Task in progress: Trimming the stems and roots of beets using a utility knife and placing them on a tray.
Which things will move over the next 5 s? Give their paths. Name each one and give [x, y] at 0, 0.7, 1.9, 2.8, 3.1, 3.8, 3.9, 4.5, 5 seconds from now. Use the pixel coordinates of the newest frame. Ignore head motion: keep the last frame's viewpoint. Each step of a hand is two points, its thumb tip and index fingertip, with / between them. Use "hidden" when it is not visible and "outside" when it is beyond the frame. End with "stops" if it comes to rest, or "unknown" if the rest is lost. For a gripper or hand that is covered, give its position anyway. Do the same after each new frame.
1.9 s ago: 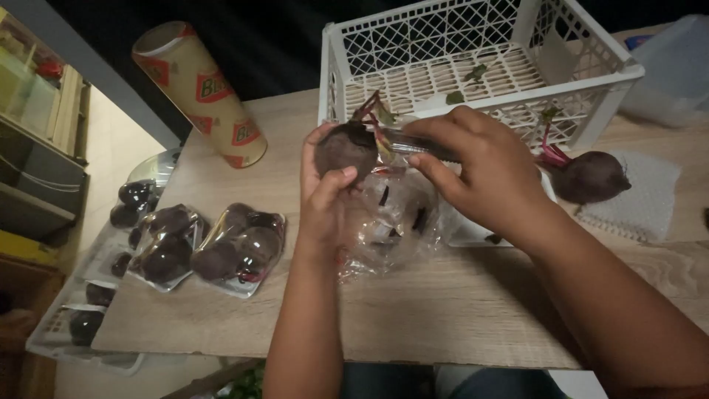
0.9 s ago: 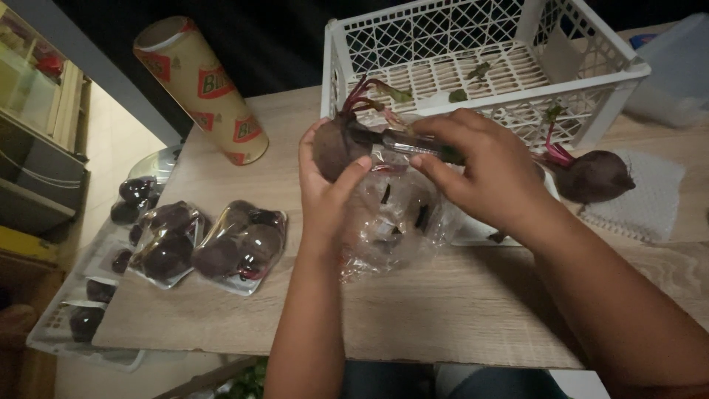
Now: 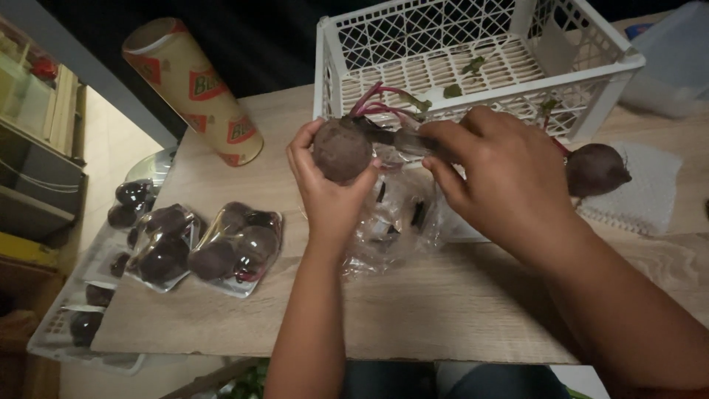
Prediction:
round beet with thin red stems: [342, 151] [350, 151] [326, 155] [342, 158] [347, 158] [339, 167] [338, 167] stops
utility knife: [417, 143] [415, 138] [415, 145] [408, 141] [409, 131] [401, 158] [400, 159] [398, 157] [393, 157]
left hand: [377, 164]/[320, 124] [379, 165]/[326, 124] [289, 148]/[347, 146] [312, 145]/[343, 145] [319, 148]/[341, 139] [310, 146]/[347, 152] [310, 146]/[347, 149] [299, 143]/[338, 151] [297, 151]/[328, 139]
right hand: [429, 159]/[425, 130] [434, 155]/[430, 129] [430, 166]/[417, 131] [412, 153]/[403, 129] [426, 135]/[417, 126] [403, 176]/[399, 145] [404, 175]/[398, 143] [399, 171]/[400, 140] [394, 171]/[395, 142]

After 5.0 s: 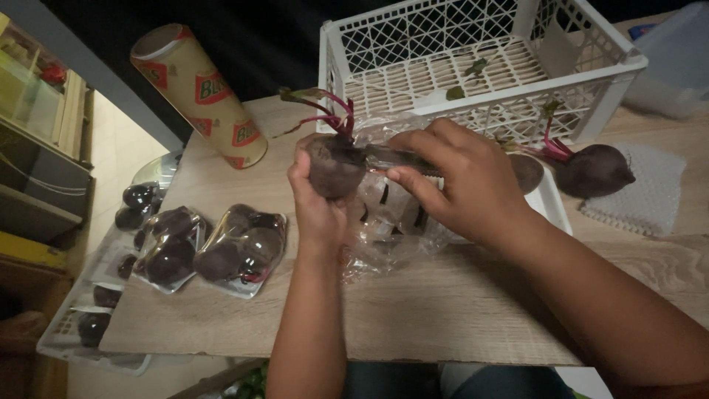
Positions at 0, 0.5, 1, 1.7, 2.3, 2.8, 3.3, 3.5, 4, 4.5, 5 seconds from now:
left hand: [299, 154]/[329, 142] [311, 157]/[325, 140] [291, 159]/[327, 141] [307, 151]/[340, 160] [322, 164]/[326, 147] [309, 158]/[311, 141] [308, 160]/[322, 144] [317, 161]/[317, 142] [324, 162]/[315, 136] [342, 162]/[323, 130] [333, 158]/[346, 142]
right hand: [393, 173]/[395, 144] [393, 173]/[393, 146] [394, 175]/[390, 149] [395, 174]/[392, 148] [393, 169]/[395, 143] [395, 168]/[396, 143] [397, 166]/[400, 140] [396, 164]/[402, 139] [399, 162]/[399, 139] [394, 167]/[398, 140] [406, 155]/[400, 136]

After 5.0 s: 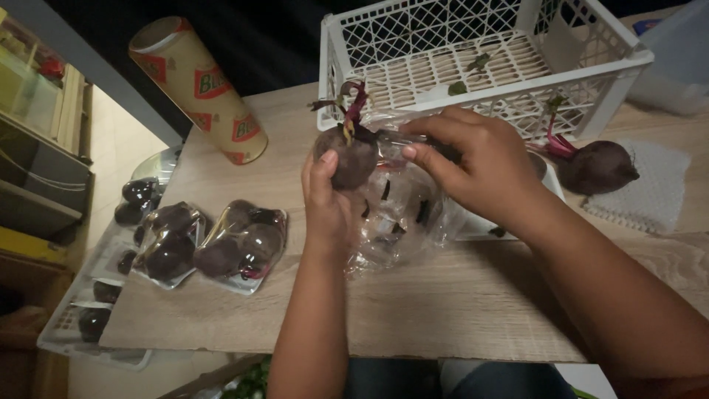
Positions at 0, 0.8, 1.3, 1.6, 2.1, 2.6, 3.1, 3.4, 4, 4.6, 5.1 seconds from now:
utility knife: [401, 141] [416, 142] [410, 138] [414, 133] [414, 134] [410, 139] [403, 143] stops
left hand: [334, 153]/[347, 136] [341, 153]/[335, 123] [373, 167]/[330, 118] [378, 168]/[337, 118] [377, 168]/[322, 118] [378, 159]/[314, 125] [374, 158]/[313, 125] [374, 160]/[316, 127] [372, 159]/[317, 128] [376, 159]/[318, 127] [379, 160]/[323, 127]
right hand: [408, 149]/[402, 130] [410, 152]/[410, 128] [414, 152]/[419, 127] [415, 148]/[427, 124] [414, 149]/[423, 124] [410, 156]/[426, 130] [400, 157]/[404, 131] stops

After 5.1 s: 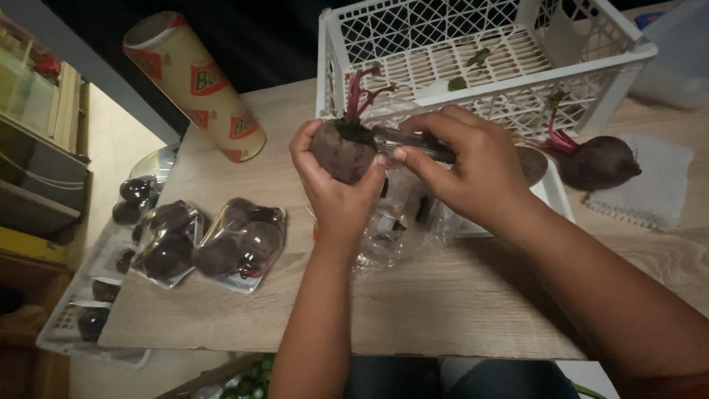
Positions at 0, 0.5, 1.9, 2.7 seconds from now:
left hand: [378, 156]/[320, 123] [386, 159]/[324, 126] [372, 163]/[339, 122] [372, 159]/[329, 124]

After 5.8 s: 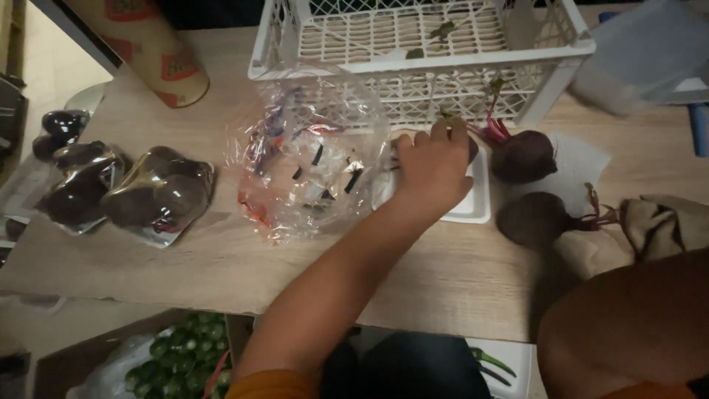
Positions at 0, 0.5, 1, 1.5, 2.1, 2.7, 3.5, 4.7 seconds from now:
utility knife: hidden hidden [607, 46] [402, 121] [361, 136] [342, 128] [344, 101] [332, 127]
beet with thick dark crown and leafy stems: [456, 146] [545, 142] [210, 63] [250, 126] [245, 135] [276, 143] [278, 151] [278, 150]
left hand: [467, 179]/[456, 123] [552, 189]/[533, 81] [156, 68]/[210, 38] [251, 151]/[233, 103] [255, 162]/[244, 104] [269, 156]/[270, 119] [242, 139]/[300, 139] [248, 144]/[299, 131]

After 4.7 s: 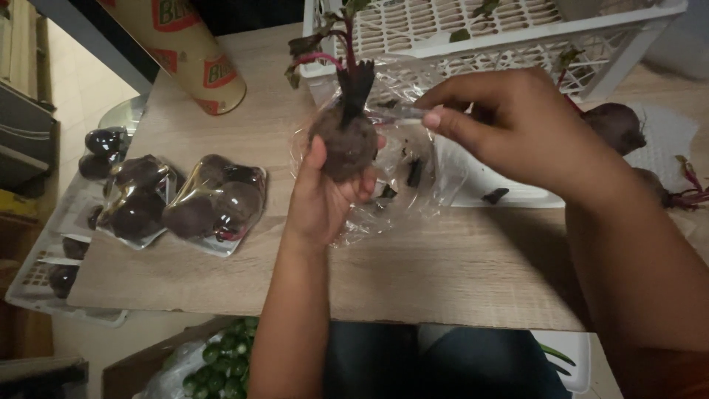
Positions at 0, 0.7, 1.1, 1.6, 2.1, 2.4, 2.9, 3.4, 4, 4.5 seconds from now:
utility knife: [408, 113] [416, 111] [435, 101] [403, 125] [401, 121] [398, 117] [393, 121] [392, 120] stops
left hand: [317, 139]/[361, 123] [363, 153]/[324, 104] [315, 139]/[343, 124] [323, 144]/[342, 130] [340, 152]/[327, 118] [352, 157]/[314, 110] [336, 149]/[324, 128] [357, 156]/[325, 127] [349, 159]/[330, 132] [358, 161]/[330, 132]
right hand: [427, 117]/[420, 110] [432, 124]/[439, 105] [435, 117]/[441, 92] [408, 138]/[411, 110] [405, 135]/[410, 110] [403, 129]/[405, 111] [397, 131]/[401, 115] [397, 131]/[400, 116] [396, 133]/[398, 121] [395, 132]/[398, 121]

